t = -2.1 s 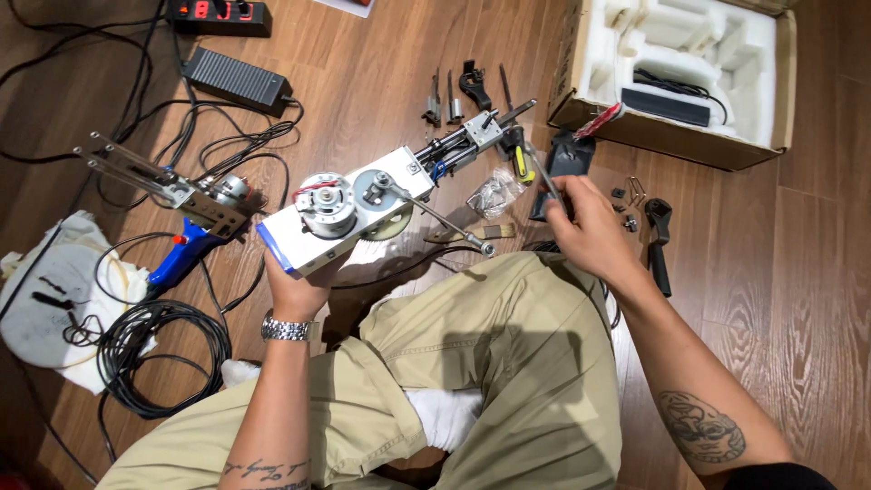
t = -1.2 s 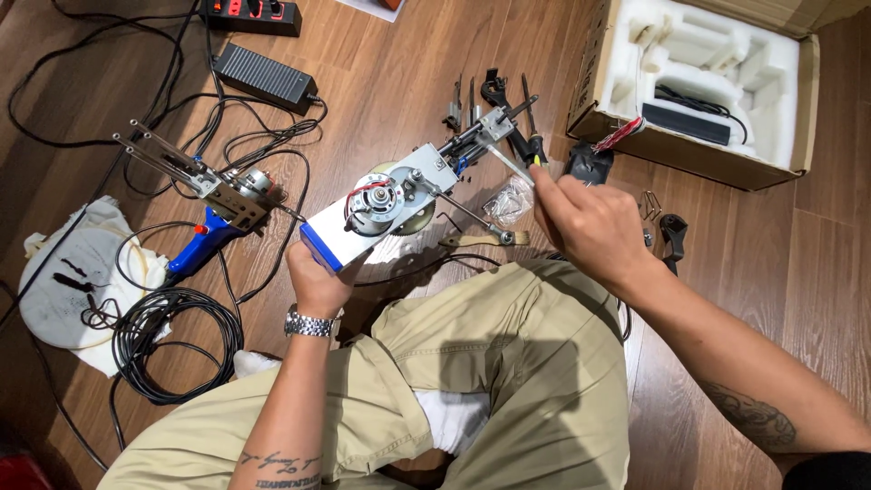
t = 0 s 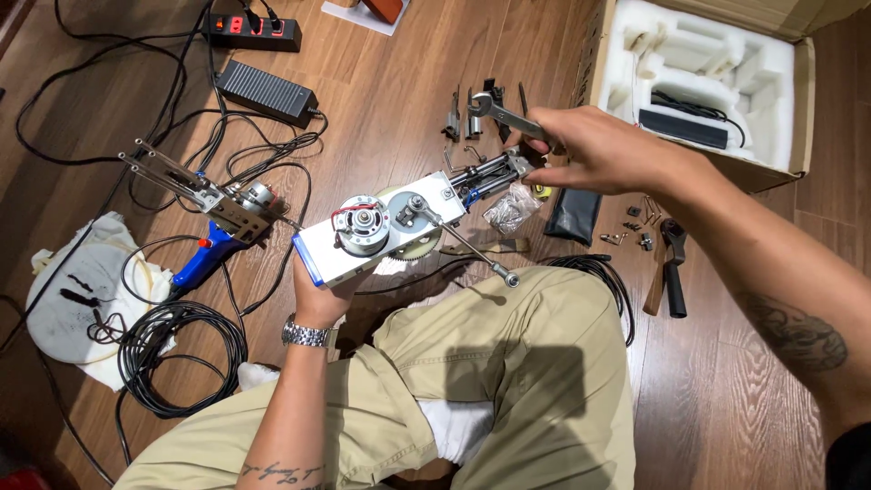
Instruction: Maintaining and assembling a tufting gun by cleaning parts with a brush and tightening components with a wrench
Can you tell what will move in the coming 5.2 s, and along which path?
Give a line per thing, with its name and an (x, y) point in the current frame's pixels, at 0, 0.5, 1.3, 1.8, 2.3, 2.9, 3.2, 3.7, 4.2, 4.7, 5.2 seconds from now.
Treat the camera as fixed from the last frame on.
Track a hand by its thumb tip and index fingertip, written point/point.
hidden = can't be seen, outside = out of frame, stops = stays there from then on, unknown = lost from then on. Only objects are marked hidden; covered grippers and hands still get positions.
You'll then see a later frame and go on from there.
tufting gun with blue handle and large gear: (388, 225) (399, 228) (344, 233) (327, 245) (334, 252) (330, 237) (328, 213) (306, 212) (297, 212) (301, 212) (310, 213)
silver open-end wrench: (514, 121) (561, 122) (704, 131) (736, 183) (734, 217) (753, 197) (652, 184) (484, 195) (462, 189) (412, 161) (397, 164)
metal block with tufting needle: (520, 163) (561, 166) (680, 173) (705, 214) (705, 241) (692, 247) stops
metal scissor slider assembly: hidden hidden (507, 188) (491, 205) (507, 216) (509, 187) (483, 146) (437, 148) (403, 128) (380, 121) (381, 120)
left hand: (381, 259)/(362, 233) (392, 269)/(376, 239) (330, 283)/(305, 240) (337, 288)/(319, 256) (350, 291)/(334, 293) (347, 285)/(329, 254) (346, 267)/(341, 257) (306, 266)/(321, 287) (288, 265)/(330, 270) (282, 267)/(324, 280) (288, 267)/(327, 283)
right hand: (527, 176)/(538, 155) (562, 186)/(587, 156) (686, 199)/(691, 161) (695, 233)/(736, 220) (695, 254)/(721, 247) (738, 213)/(740, 231) (668, 199)/(666, 173) (531, 185)/(511, 185) (471, 204)/(463, 204) (421, 170)/(412, 183) (404, 167)/(390, 180)

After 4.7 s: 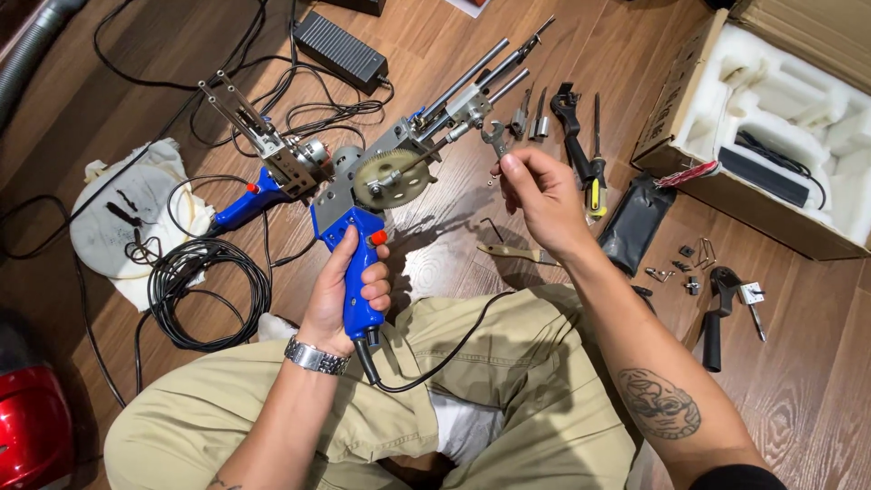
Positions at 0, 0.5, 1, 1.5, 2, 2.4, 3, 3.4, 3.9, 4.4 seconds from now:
tufting gun with blue handle and large gear: (377, 177) (384, 180) (396, 187) (391, 183) (361, 196) (377, 196) (359, 182) stops
silver open-end wrench: (501, 148) (484, 148) (487, 138) (472, 131) (488, 155) (505, 159) (534, 166) (513, 155) stops
metal scissor slider assembly: (476, 101) (476, 101) (484, 110) (473, 94) (477, 133) (495, 159) (485, 135) (478, 139) stops
left hand: (348, 227)/(384, 249) (352, 229)/(386, 253) (364, 232)/(389, 259) (358, 229)/(381, 257) (347, 235)/(367, 265) (367, 237)/(381, 266) (358, 230)/(375, 257) stops
right hand: (509, 159)/(495, 170) (490, 153)/(472, 163) (486, 148)/(500, 194) (474, 142)/(504, 175) (496, 165)/(535, 183) (530, 175)/(559, 180) (504, 164)/(493, 184) (488, 159)/(477, 175) (478, 169)/(481, 176) (485, 159)/(479, 169)

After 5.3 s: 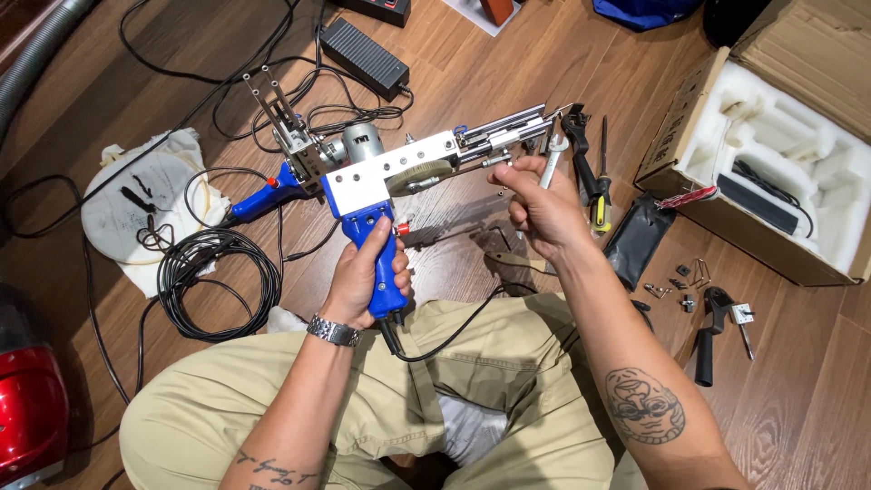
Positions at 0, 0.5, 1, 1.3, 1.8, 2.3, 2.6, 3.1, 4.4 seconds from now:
tufting gun with blue handle and large gear: (389, 170) (389, 168) (390, 169) (396, 171) (406, 174) (421, 183) (418, 183) (419, 185) (422, 177)
silver open-end wrench: (553, 163) (556, 163) (568, 165) (561, 167) (740, 230) (737, 281) (698, 277) (690, 262) (576, 178)
metal scissor slider assembly: (513, 135) (514, 134) (513, 135) (518, 137) (522, 141) (535, 157) (532, 156) (534, 159) (539, 150)
left hand: (384, 219)/(397, 247) (385, 218)/(398, 247) (384, 218)/(399, 245) (391, 219)/(405, 247) (398, 218)/(414, 246) (405, 223)/(421, 251) stops
right hand: (505, 163)/(511, 164) (505, 164)/(517, 163) (513, 164)/(526, 157) (514, 175)/(530, 157) (688, 229)/(695, 224) (703, 296)/(706, 285) (678, 292)/(683, 283) (672, 282)/(674, 276) (536, 167)/(532, 172)

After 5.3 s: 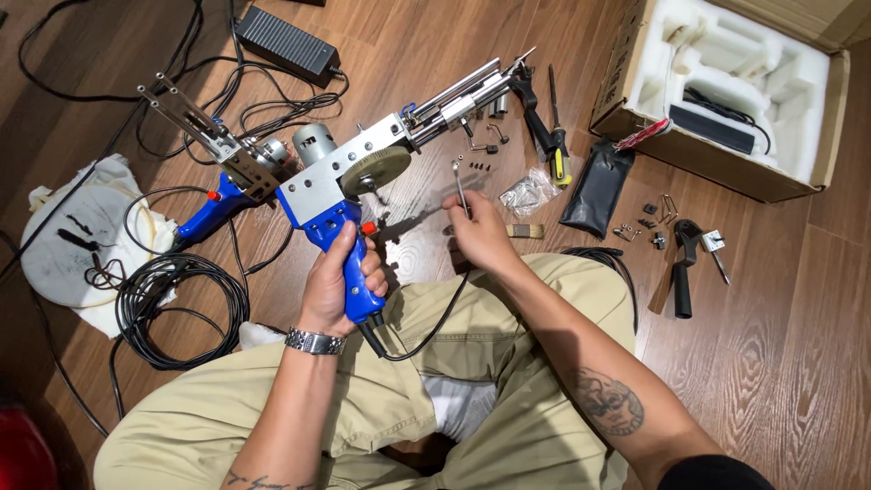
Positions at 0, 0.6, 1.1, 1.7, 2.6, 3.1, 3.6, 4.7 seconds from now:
tufting gun with blue handle and large gear: (346, 167) (336, 168) (335, 172) (341, 173) (344, 175) (348, 182) (338, 182) (332, 184)
silver open-end wrench: (460, 189) (430, 154) (433, 161) (440, 164) (497, 142) (573, 98) (657, 87) (550, 154)
metal scissor slider assembly: (467, 103) (455, 109) (455, 113) (469, 111) (484, 107) (522, 98) (610, 83) (524, 181)
left hand: (347, 224)/(368, 244) (350, 227)/(365, 248) (350, 228)/(363, 250) (353, 230)/(366, 250) (356, 235)/(369, 253) (361, 241)/(372, 258) (353, 244)/(366, 259) (351, 238)/(354, 265)
right hand: (450, 211)/(443, 210) (445, 182)/(438, 192) (449, 183)/(449, 198) (448, 189)/(462, 211) (501, 159)/(485, 183) (525, 107)/(542, 127) (598, 94)/(612, 107) (520, 204)/(530, 181)

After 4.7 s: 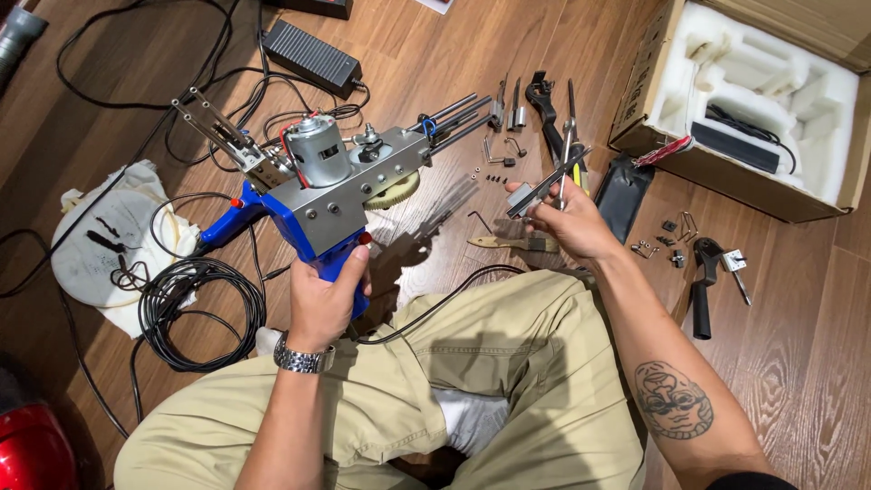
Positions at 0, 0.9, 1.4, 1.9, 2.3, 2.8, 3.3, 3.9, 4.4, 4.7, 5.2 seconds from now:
tufting gun with blue handle and large gear: (347, 191) (327, 185) (319, 184) (315, 186) (312, 185) (315, 184) (329, 182) (345, 189) (346, 207) (353, 212) (348, 235)
silver open-end wrench: (563, 163) (508, 166) (453, 168) (426, 170) (416, 176) hidden hidden hidden (389, 246) (395, 250) (396, 249)
metal scissor slider assembly: (536, 191) (488, 184) (438, 182) (420, 193) (409, 200) (412, 210) (404, 194) stops
left hand: (364, 244)/(366, 270) (349, 241)/(351, 261) (343, 238)/(347, 264) (341, 243)/(345, 263) (336, 249)/(344, 258) (339, 251)/(347, 260) (356, 267)/(355, 255) (365, 275)/(367, 263) (376, 278)/(367, 276) (382, 287)/(373, 288) (379, 296)/(368, 311)
right hand: (532, 213)/(542, 190) (489, 210)/(507, 189) (445, 201)/(455, 186) (417, 208)/(434, 200) (406, 204)/(423, 201) (411, 189)/(427, 194) (417, 206)/(432, 208) (407, 263)/(424, 268) (411, 277)/(417, 257) (407, 276)/(419, 261) (402, 263)/(423, 262)

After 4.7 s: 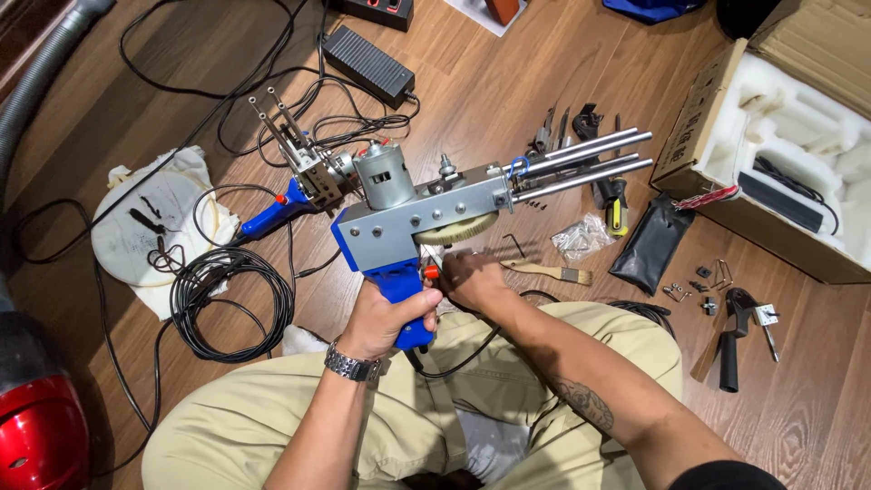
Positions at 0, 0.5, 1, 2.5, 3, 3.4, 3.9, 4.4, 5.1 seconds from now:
tufting gun with blue handle and large gear: (419, 215) (413, 237) (366, 205) (390, 185) (393, 183) (391, 188) (410, 193) (440, 220) (438, 231)
wooden-handled brush: (551, 271) (551, 271) (534, 256) (612, 120) (593, 128) (625, 131) (657, 111) (694, 85) (724, 90)
left hand: (439, 292)/(428, 291) (435, 301)/(423, 314) (383, 249)/(391, 266) (353, 221)/(408, 251) (359, 220)/(410, 252) (359, 220)/(401, 252) (383, 223)/(409, 254) (435, 267)/(422, 247) (419, 275)/(409, 259)
right hand: (442, 281)/(454, 268) (440, 268)/(460, 269) (527, 268)/(521, 256) (569, 156)/(569, 152) (560, 165)/(556, 162) (621, 151)/(614, 152) (588, 146)/(588, 153) (615, 123)/(614, 132) (632, 130)/(624, 143)

